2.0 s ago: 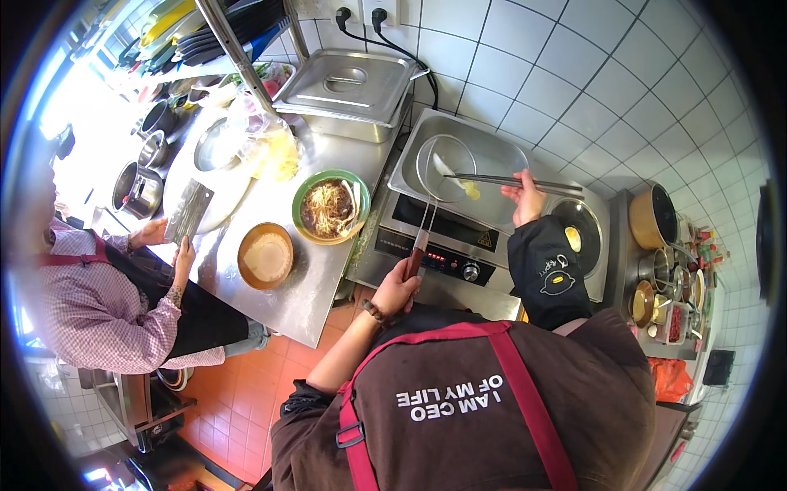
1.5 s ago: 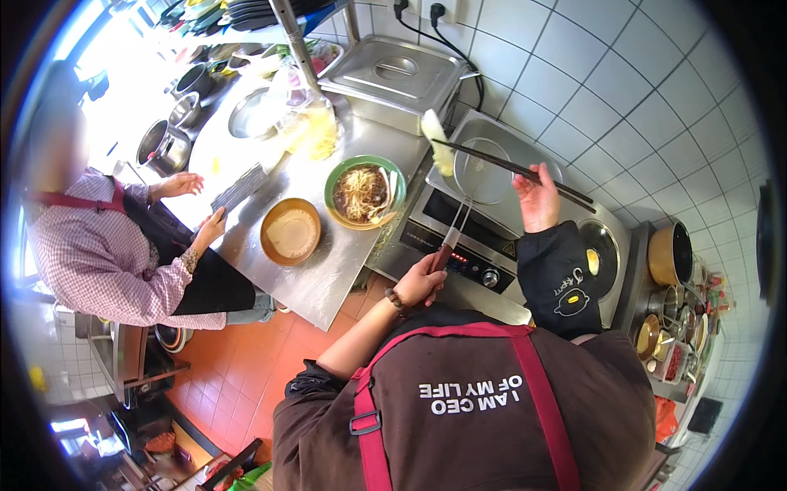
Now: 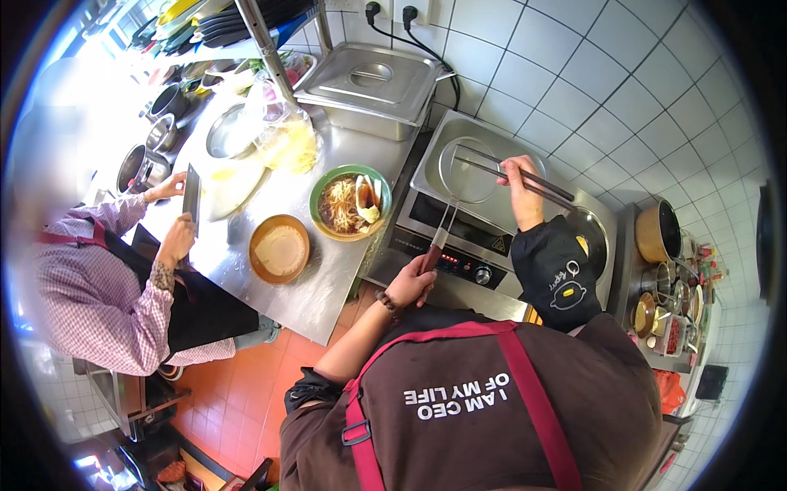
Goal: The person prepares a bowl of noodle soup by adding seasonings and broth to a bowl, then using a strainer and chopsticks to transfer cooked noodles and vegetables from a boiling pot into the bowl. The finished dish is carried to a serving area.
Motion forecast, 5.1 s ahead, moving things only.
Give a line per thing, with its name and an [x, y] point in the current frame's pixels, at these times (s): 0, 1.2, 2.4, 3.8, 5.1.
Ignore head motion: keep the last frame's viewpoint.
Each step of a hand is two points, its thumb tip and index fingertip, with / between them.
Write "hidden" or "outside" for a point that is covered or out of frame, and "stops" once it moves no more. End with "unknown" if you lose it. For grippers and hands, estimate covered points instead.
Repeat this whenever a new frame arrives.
wire mesh strainer with wooden handle: [459, 191] [344, 193] [474, 180] [481, 187] [481, 187]
pair of long dark chopsticks: [514, 176] [422, 184] [567, 212] [532, 219] [528, 189]
pale cooked cabbage leaves: [366, 200] [366, 200] [366, 200] [367, 211] [502, 264]
green and yellow bowl of noodle soup: [350, 203] [350, 203] [350, 203] [349, 208] [523, 252]
left hand: [436, 274]/[438, 256] [351, 317]/[332, 293] [444, 230]/[443, 204] [341, 246]/[344, 230] [462, 301]/[456, 264]
right hand: [508, 162]/[502, 168] [428, 171]/[418, 176] [567, 207]/[566, 203] [538, 208]/[529, 208] [532, 200]/[527, 192]

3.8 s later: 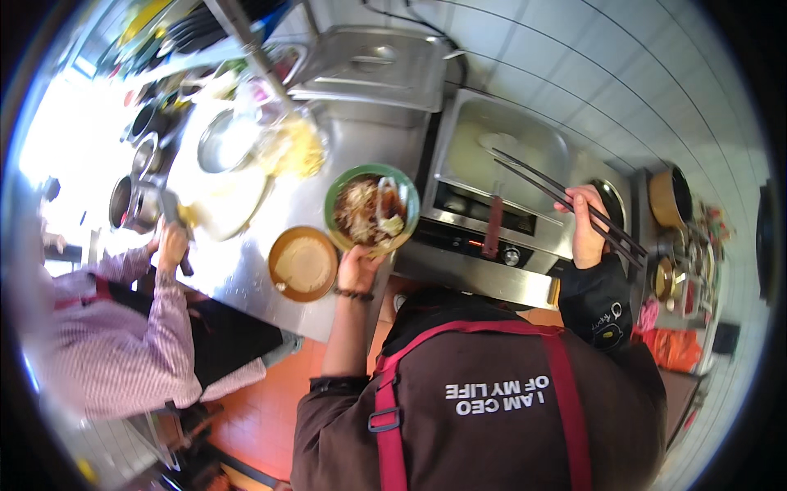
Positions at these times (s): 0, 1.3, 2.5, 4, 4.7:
pair of long dark chopsticks: [571, 205] [548, 164] hidden hidden hidden
pale cooked cabbage leaves: [389, 209] [542, 252] [424, 490] outside outside
green and yellow bowl of noodle soup: [371, 210] [563, 243] outside outside outside
left hand: [365, 249]/[365, 231] [514, 299]/[499, 259] outside outside outside
right hand: [576, 194]/[566, 193] [552, 175]/[546, 167] [435, 412]/[431, 410] outside unknown

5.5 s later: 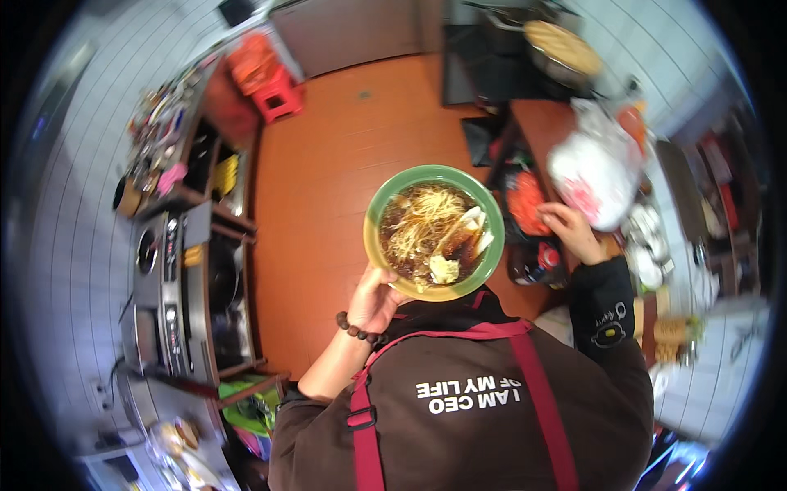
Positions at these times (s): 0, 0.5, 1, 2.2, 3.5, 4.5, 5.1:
pale cooked cabbage leaves: [457, 247] [278, 152] [207, 129] [169, 113] [180, 85] stops
green and yellow bowl of noodle soup: [433, 232] [261, 157] [198, 138] [164, 119] [176, 90] stops
handful of peanuts: hidden hidden hidden hidden [191, 98] [167, 80] [178, 84]
left hand: [391, 271]/[401, 250] [247, 194]/[254, 184] [193, 159]/[195, 158] [161, 120]/[162, 127] [181, 80]/[179, 92] stops
right hand: [546, 218]/[540, 210] [371, 92]/[368, 90] [216, 88]/[213, 90] [186, 75]/[186, 76] [195, 93]/[192, 97] [170, 79]/[168, 81] [166, 80]/[166, 83]

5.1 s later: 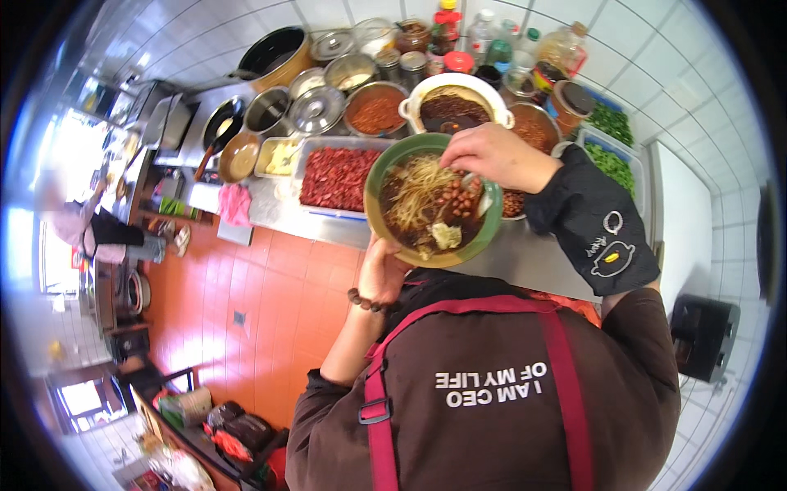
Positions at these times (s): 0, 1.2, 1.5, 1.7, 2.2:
pale cooked cabbage leaves: [456, 218] [469, 206] [484, 196] [488, 193] [480, 224]
green and yellow bowl of noodle soup: [433, 200] [446, 190] [461, 181] [465, 180] [463, 192]
handful of peanuts: [459, 199] [471, 189] [486, 176] [491, 177] hidden
pinch of chopped green onions: hidden [586, 133] [608, 119] [597, 104] [482, 211]
left hand: [395, 243]/[401, 216] [409, 235]/[413, 216] [426, 225]/[428, 202] [428, 225]/[430, 202] [428, 236]/[428, 211]
right hand: [458, 166]/[449, 162] [585, 133]/[585, 127] [601, 109]/[600, 108] [592, 97]/[588, 94] [492, 199]/[478, 195]

